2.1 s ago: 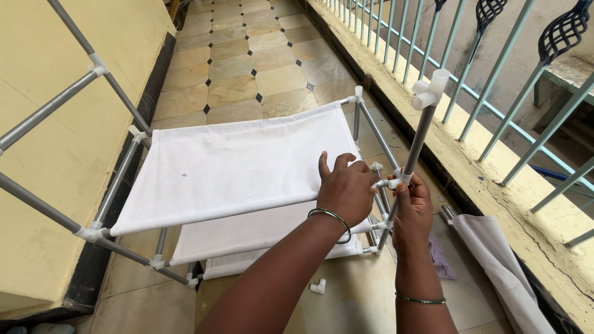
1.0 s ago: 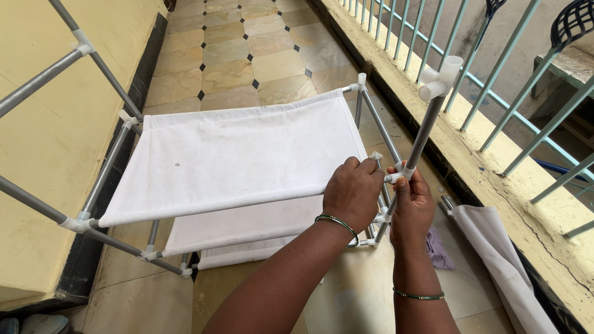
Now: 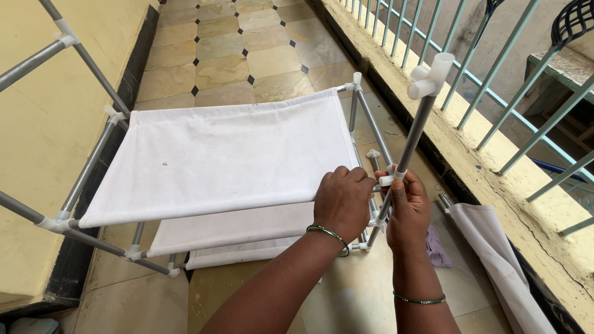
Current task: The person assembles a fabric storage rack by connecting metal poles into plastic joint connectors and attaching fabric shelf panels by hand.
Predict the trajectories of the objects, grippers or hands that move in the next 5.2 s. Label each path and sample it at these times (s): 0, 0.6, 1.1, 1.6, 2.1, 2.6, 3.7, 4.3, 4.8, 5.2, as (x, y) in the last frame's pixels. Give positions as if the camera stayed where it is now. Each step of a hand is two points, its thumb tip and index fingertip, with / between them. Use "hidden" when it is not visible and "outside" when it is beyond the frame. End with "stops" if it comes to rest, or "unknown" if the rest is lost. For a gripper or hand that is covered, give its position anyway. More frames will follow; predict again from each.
pole rack with white fabric shelves: (234, 174) (233, 175) (231, 176) (229, 176) (229, 176) (231, 178) (242, 173) (228, 182) (194, 200) (189, 213)
left hand: (371, 196)/(373, 187) (366, 189)/(371, 181) (363, 190)/(370, 182) (359, 191)/(367, 183) (362, 189)/(372, 183) (365, 189)/(372, 180) (343, 209)/(340, 175) (91, 226)/(53, 215) (95, 263)/(79, 243) (90, 268)/(86, 239)
right hand: (398, 180)/(395, 168) (397, 183)/(394, 170) (396, 183)/(393, 170) (394, 185)/(389, 172) (391, 186)/(389, 173) (386, 186)/(384, 171) (390, 182)/(396, 165) (390, 203)/(418, 190) (184, 240)/(172, 224) (103, 221)/(92, 212)

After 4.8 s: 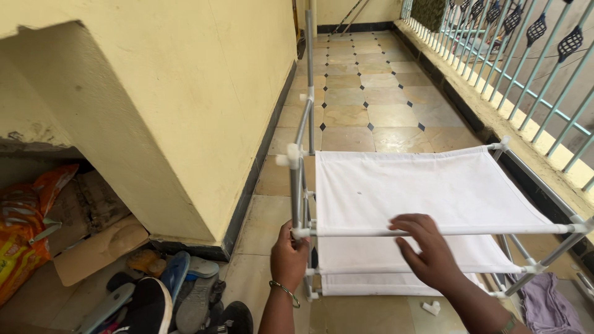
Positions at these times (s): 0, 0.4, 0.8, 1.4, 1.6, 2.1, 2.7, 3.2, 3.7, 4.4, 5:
pole rack with white fabric shelves: (420, 212) (410, 219) (407, 219) (408, 219) (410, 219) (409, 212) (411, 210) (415, 208) (406, 203) (395, 207) (400, 212)
T-shaped grey pole assembly: (309, 102) (309, 102) (315, 102) (349, 112) (339, 110) (335, 107) (299, 103) (302, 105) (318, 108) (317, 102) (307, 105)
short grey pole with white connector: (295, 186) (295, 186) (301, 187) (304, 188) (300, 188) (300, 187) (305, 194) (305, 200) (312, 200) stops
left hand: (308, 238)/(297, 221) (304, 241)/(298, 220) (297, 228)/(307, 220) (300, 229)/(309, 219) (300, 229)/(309, 219) (298, 229)/(318, 236) (304, 238)/(323, 233) (305, 169)/(298, 151) (310, 158)/(310, 152) stops
right hand: (399, 238)/(395, 224) (335, 210)/(326, 202) (305, 224)/(297, 216) (306, 225)/(302, 226) (306, 226)/(302, 228) (300, 223)/(300, 226) (307, 231)/(303, 231) (311, 241)/(303, 234) (320, 153)/(324, 143) (306, 148)/(310, 143) (310, 150)/(313, 145)

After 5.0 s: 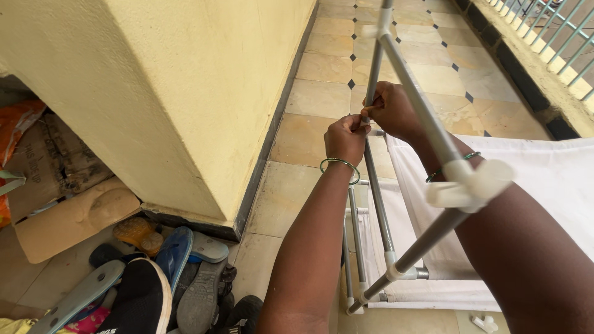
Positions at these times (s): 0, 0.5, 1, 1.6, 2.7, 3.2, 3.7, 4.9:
pole rack with white fabric shelves: (510, 227) (527, 223) outside outside outside (584, 266) (578, 268) (564, 247)
T-shaped grey pole assembly: (385, 37) (390, 42) (410, 22) (410, 22) (410, 22) (410, 22) (410, 22) (401, 25)
short grey pole with white connector: (436, 232) (436, 232) (436, 232) (436, 224) (466, 232) (524, 298) (514, 299) (459, 212)
left hand: (367, 124)/(365, 120) (362, 126)/(355, 122) (364, 249)/(370, 210) (406, 267)/(386, 235) (439, 241)/(429, 231) (444, 238)/(431, 249) (451, 246)/(435, 258) (389, 228)/(412, 223)
right hand: (365, 112)/(371, 104) (362, 118)/(366, 107) (418, 235)/(395, 213) (402, 258)/(383, 252) (537, 158)/(515, 97) (454, 216)/(465, 165) (456, 213)/(455, 187) (419, 238)/(396, 232)

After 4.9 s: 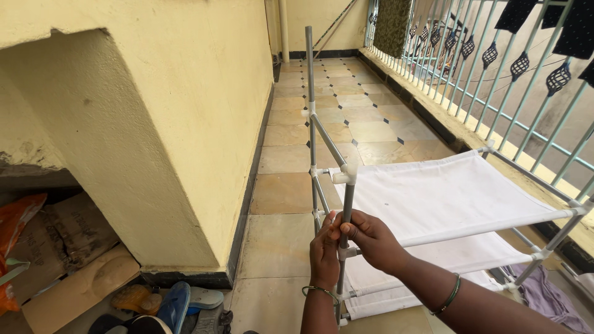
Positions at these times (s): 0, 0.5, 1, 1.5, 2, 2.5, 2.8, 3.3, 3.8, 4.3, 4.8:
pole rack with white fabric shelves: (436, 221) (436, 220) (435, 218) (430, 210) (427, 208) (423, 208) (422, 208) (422, 213) (423, 212) (421, 218) (410, 225)
T-shaped grey pole assembly: (313, 114) (313, 111) (309, 112) (304, 111) (308, 114) (299, 111) (299, 110) (294, 113) (295, 114) (296, 101) (319, 68)
short grey pole with white connector: (348, 199) (361, 182) (407, 158) (421, 120) (411, 126) (412, 121) (412, 118) (410, 119) (413, 117) (413, 117) (455, 99)
left hand: (331, 227)/(347, 224) (329, 228)/(347, 233) (329, 228)/(345, 233) (305, 165)/(296, 154) (311, 163)/(313, 162) (310, 157)/(308, 156) (309, 156)/(307, 160) (310, 163)/(306, 162) (307, 164)/(308, 162) (302, 155)/(303, 154) (310, 172)/(308, 163)
right hand: (345, 226)/(334, 228) (356, 207)/(341, 204) (397, 171)/(403, 189) (413, 131)/(410, 131) (403, 136)/(400, 132) (402, 134)/(399, 134) (402, 134)/(398, 135) (403, 132)/(400, 134) (403, 131)/(402, 133) (402, 132)/(399, 134) (437, 119)/(435, 121)

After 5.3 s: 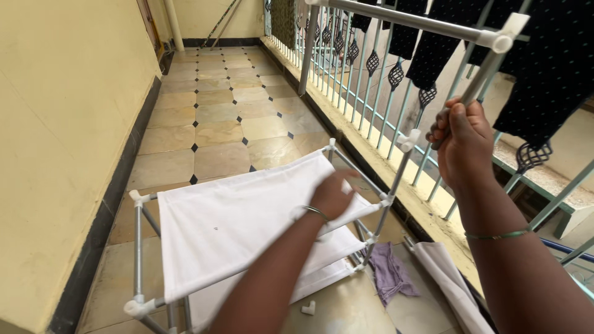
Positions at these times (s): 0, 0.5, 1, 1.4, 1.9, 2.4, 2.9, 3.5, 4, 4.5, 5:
pole rack with white fabric shelves: (255, 237) (256, 234) (248, 237) (248, 240) (247, 239) (247, 242) (239, 238) (253, 239) (250, 240) stops
T-shaped grey pole assembly: (320, 3) (370, 19) (395, 67) (381, 108) (374, 170) (377, 212) (424, 208) stops
short grey pole with white connector: (480, 79) (527, 111) (502, 157) (455, 195) (414, 227) (413, 262) (459, 265) stops
left hand: (356, 191)/(356, 175) (361, 222)/(365, 215) (337, 250)/(355, 239) (381, 233)/(384, 227) (376, 221)/(377, 215) (377, 229)/(379, 220) (375, 232)/(373, 225) (374, 231)/(374, 226) (379, 232)/(375, 227) (383, 238)/(372, 230) (385, 241)/(373, 228)
right hand: (456, 104)/(450, 107) (481, 135)/(475, 136) (457, 170)/(451, 170) (423, 203)/(422, 203) (394, 238)/(392, 238) (399, 265)/(397, 264) (388, 218)/(383, 204) (375, 221)/(378, 214) (381, 219)/(376, 211) (382, 222)/(374, 214) (381, 221)/(373, 216)

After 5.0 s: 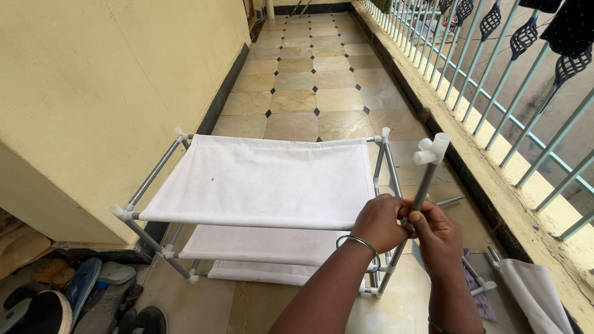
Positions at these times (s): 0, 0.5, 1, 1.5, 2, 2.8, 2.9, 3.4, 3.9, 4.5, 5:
pole rack with white fabric shelves: (266, 201) (257, 200) (260, 200) (249, 213) stops
T-shaped grey pole assembly: (445, 202) (445, 202) (437, 205) (502, 226) hidden hidden hidden hidden outside (33, 224) (54, 239)
short grey pole with white connector: (478, 290) (478, 290) (484, 283) (570, 256) hidden hidden hidden hidden hidden hidden outside
left hand: (415, 237)/(404, 219) (420, 233)/(408, 215) (424, 231)/(409, 210) (413, 232)/(401, 181) (368, 224)/(362, 206) (408, 186)/(407, 180) (405, 181)/(398, 180) (181, 161)/(186, 182) (60, 176)/(69, 192) (30, 209)/(53, 216) (81, 234)/(106, 225)
right hand: (414, 213)/(407, 205) (489, 234)/(489, 226) (455, 293)/(475, 299) (509, 256)/(503, 247) outside outside outside (389, 279)/(392, 268) (181, 223)/(187, 226) (224, 146)/(225, 123) (87, 162)/(104, 128)

